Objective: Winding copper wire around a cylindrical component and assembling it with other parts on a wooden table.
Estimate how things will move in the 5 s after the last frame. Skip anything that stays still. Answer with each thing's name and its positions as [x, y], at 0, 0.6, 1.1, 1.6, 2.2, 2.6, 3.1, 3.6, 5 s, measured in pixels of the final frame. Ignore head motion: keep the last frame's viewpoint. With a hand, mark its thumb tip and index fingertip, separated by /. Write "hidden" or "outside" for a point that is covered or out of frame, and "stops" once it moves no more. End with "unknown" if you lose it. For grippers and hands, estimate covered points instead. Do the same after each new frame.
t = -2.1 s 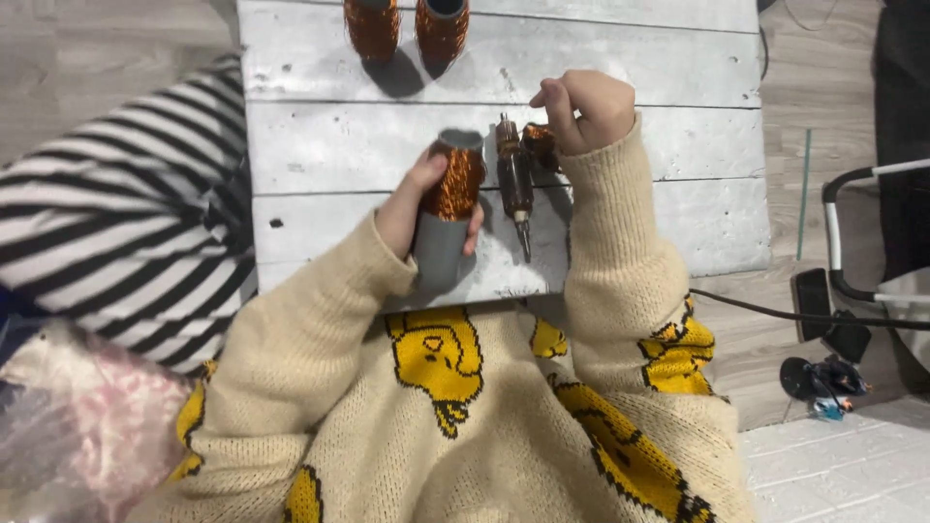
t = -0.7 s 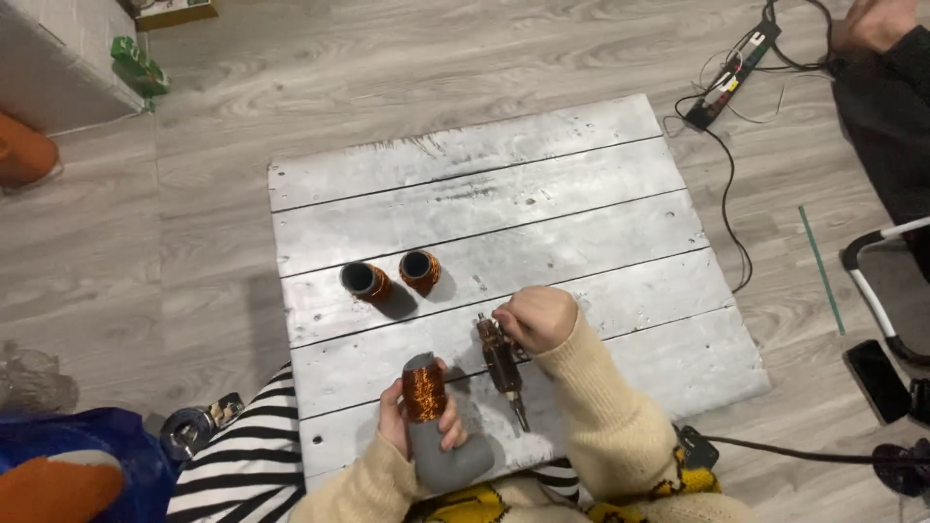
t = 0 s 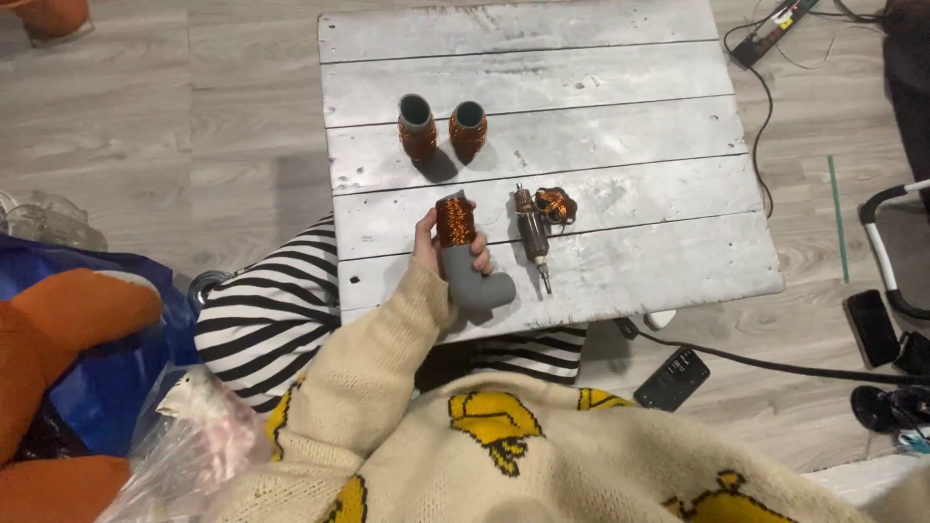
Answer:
gray elbow pipe wound with copper wire: [459, 250] [472, 266] [468, 263] [458, 262] [452, 258] [441, 257] [438, 256] [446, 256] [506, 238]
left hand: [433, 210]/[474, 206] [459, 222]/[492, 238] [456, 218]/[484, 230] [437, 216]/[473, 225] [424, 229]/[467, 217] [408, 231]/[447, 215] [409, 226]/[445, 214] [421, 218]/[459, 215] [516, 212]/[536, 207]
right hand: outside/[627, 507] [631, 288]/[612, 292] outside [559, 339]/[558, 332] [572, 240]/[586, 207] [559, 252]/[578, 213] [554, 249]/[580, 211] [565, 243]/[583, 211] [494, 174]/[495, 165]

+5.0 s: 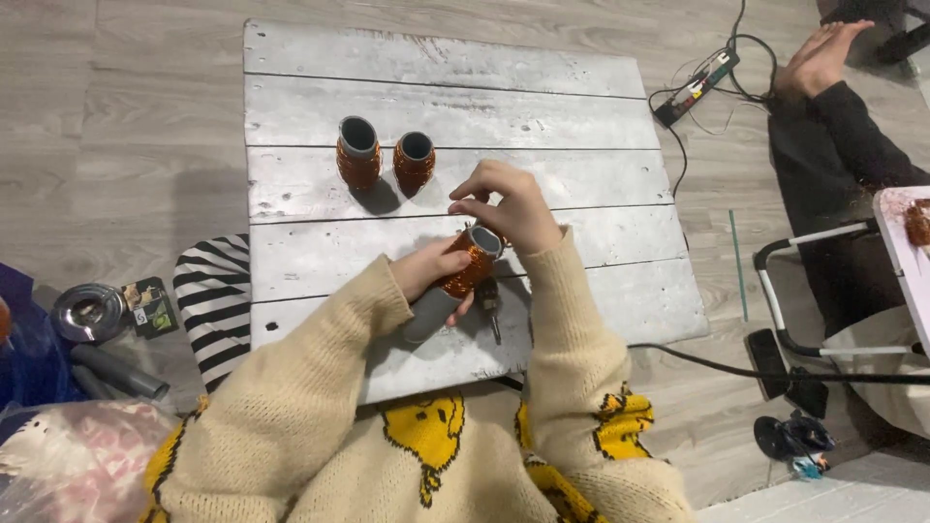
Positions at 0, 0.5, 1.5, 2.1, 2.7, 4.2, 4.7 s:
gray elbow pipe wound with copper wire: [459, 276] [444, 252] [434, 258] [427, 261] [426, 256] [468, 234] [474, 236]
left hand: [472, 249]/[491, 243] [454, 208]/[460, 217] [432, 226]/[465, 242] [412, 223]/[463, 250] [407, 216]/[453, 241] [438, 205]/[444, 201] [431, 200]/[432, 203]
right hand: [449, 207]/[451, 198] [453, 204]/[457, 209] [461, 241]/[463, 234] [492, 203]/[495, 189] [469, 241]/[462, 220] [476, 243]/[461, 190] [487, 247]/[468, 193]

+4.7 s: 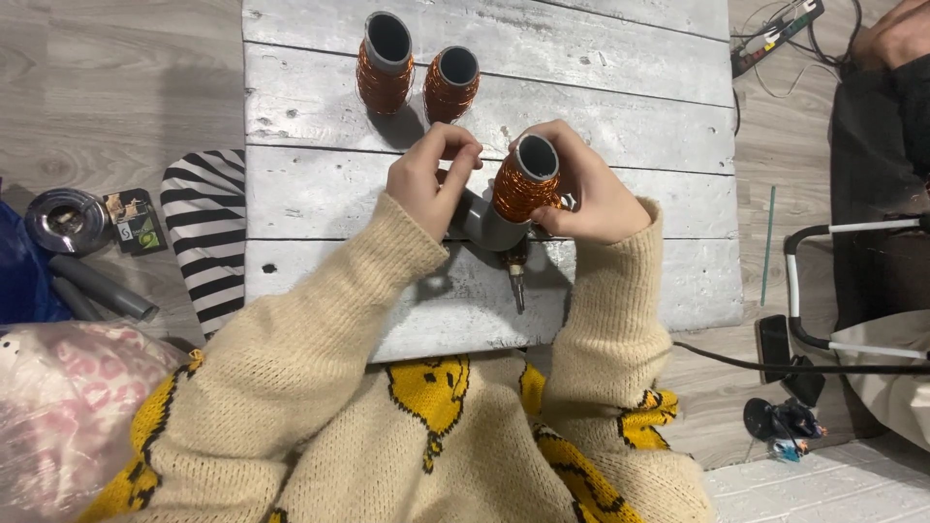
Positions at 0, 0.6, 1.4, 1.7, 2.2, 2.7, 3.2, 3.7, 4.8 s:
gray elbow pipe wound with copper wire: [516, 199] [518, 197] [518, 173] [517, 167] [511, 162] [508, 162] [505, 156] [505, 152] [480, 145]
left hand: [470, 147]/[470, 151] [499, 186]/[492, 171] [508, 190]/[513, 141] [515, 196]/[512, 148] [509, 191]/[485, 161] [505, 192]/[484, 151] [505, 180]/[494, 178] [499, 174]/[489, 158] [496, 164]/[484, 109]
right hand: [530, 214]/[516, 144] [510, 229]/[526, 159] [502, 203]/[543, 145] [489, 195]/[546, 149] [489, 194]/[543, 85] [518, 189]/[546, 149] [523, 191]/[542, 200] [524, 183]/[542, 195] [508, 160]/[513, 149]

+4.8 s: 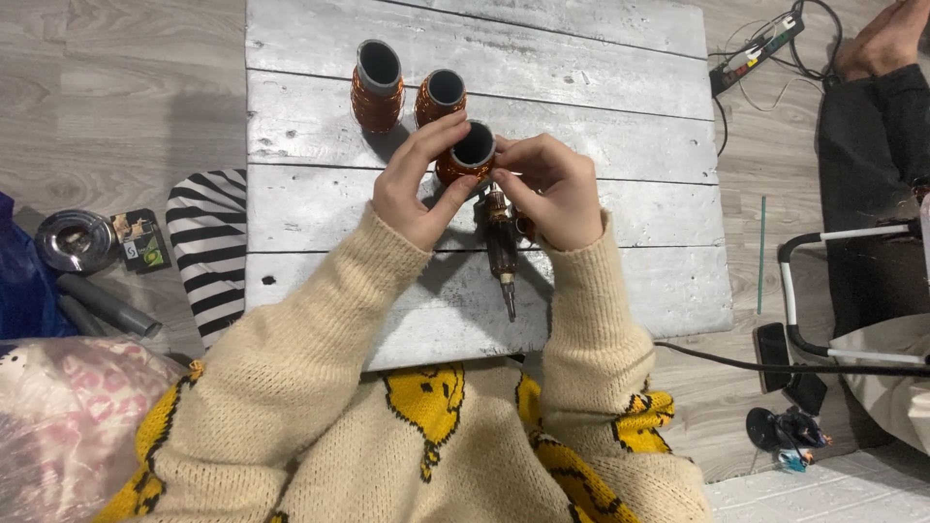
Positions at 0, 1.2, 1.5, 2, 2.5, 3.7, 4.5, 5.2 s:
gray elbow pipe wound with copper wire: [465, 160] [452, 169] [450, 167] [468, 185] [481, 220] [469, 195] [457, 162] [457, 154]
left hand: [480, 177]/[466, 126] [471, 182]/[450, 120] [474, 188]/[450, 119] [484, 212]/[474, 146] [511, 256]/[487, 201] [497, 220]/[464, 201] [464, 174]/[453, 104] [461, 170]/[451, 101]
right hand: [492, 174]/[497, 163] [502, 165]/[505, 156] [507, 167]/[518, 155] [500, 139]/[510, 134] [501, 156]/[511, 154] [474, 213]/[492, 219] [463, 192]/[475, 127] [470, 179]/[482, 129]

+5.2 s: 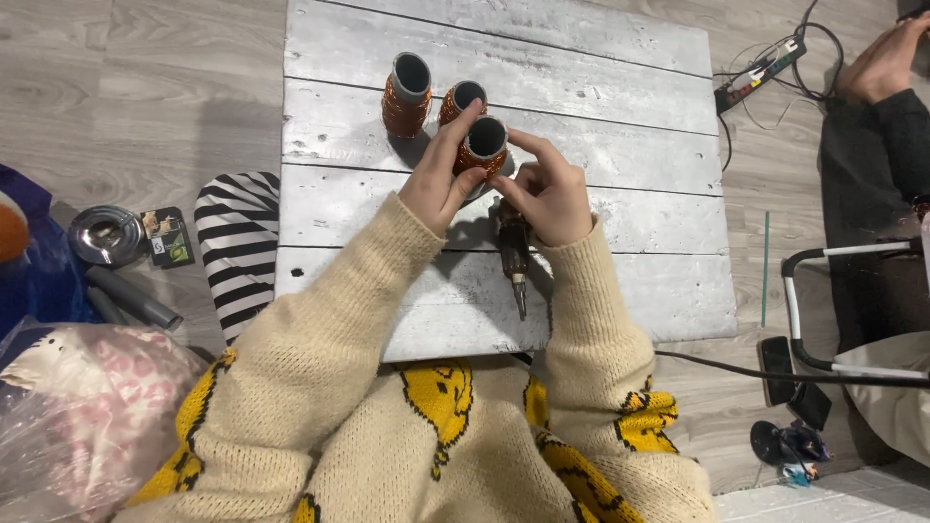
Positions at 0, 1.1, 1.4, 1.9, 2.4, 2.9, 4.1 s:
gray elbow pipe wound with copper wire: [481, 154] [505, 226] [493, 213] [473, 196] [437, 159] [432, 155] [457, 164]
left hand: [484, 169]/[478, 105] [521, 256]/[521, 202] [516, 237]/[511, 191] [521, 212]/[497, 168] [483, 165]/[439, 124] [467, 155]/[427, 116] [506, 200]/[449, 111]
right hand: [492, 178]/[504, 132] [531, 184]/[529, 159] [531, 183]/[524, 178] [518, 205]/[511, 199] [516, 197]/[515, 193] [503, 224]/[507, 222] [522, 187]/[525, 184]

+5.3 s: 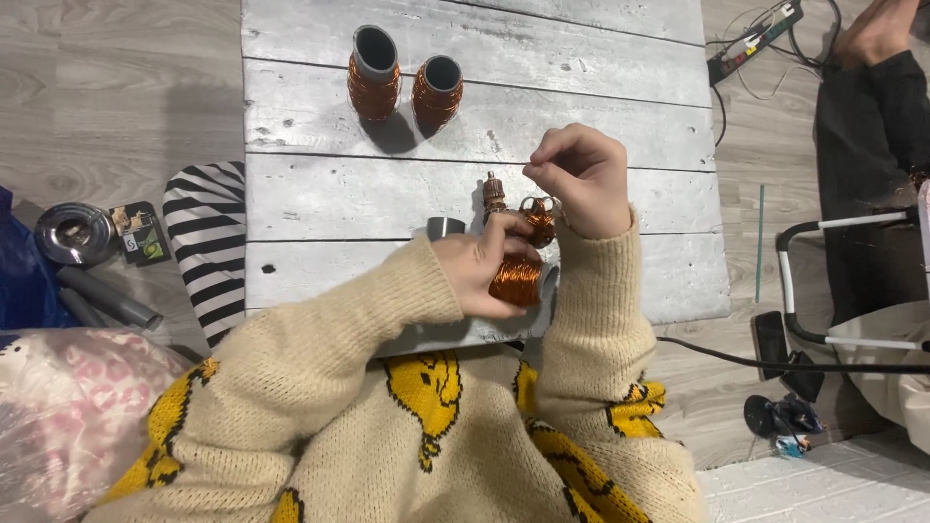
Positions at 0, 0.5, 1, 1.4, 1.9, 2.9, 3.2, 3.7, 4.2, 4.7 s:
gray elbow pipe wound with copper wire: [501, 272] [475, 211] [450, 166] [456, 180] [487, 250] [430, 161] [398, 142] [476, 229] [471, 212] [453, 173]
left hand: [519, 310]/[524, 233] [505, 233]/[485, 187] [491, 182]/[437, 135] [491, 201]/[447, 154] [502, 286]/[503, 232] [475, 186]/[438, 124] [447, 162]/[394, 94] [509, 266]/[492, 161] [513, 233]/[492, 183] [496, 192]/[454, 128]
right hand: [520, 166]/[530, 159] [541, 184]/[541, 178] [499, 195]/[499, 184] [491, 177]/[496, 178] [502, 149]/[511, 154] [517, 167]/[500, 189] [490, 173]/[486, 190] [495, 170]/[504, 186] [505, 194]/[500, 196] [498, 202]/[491, 204]

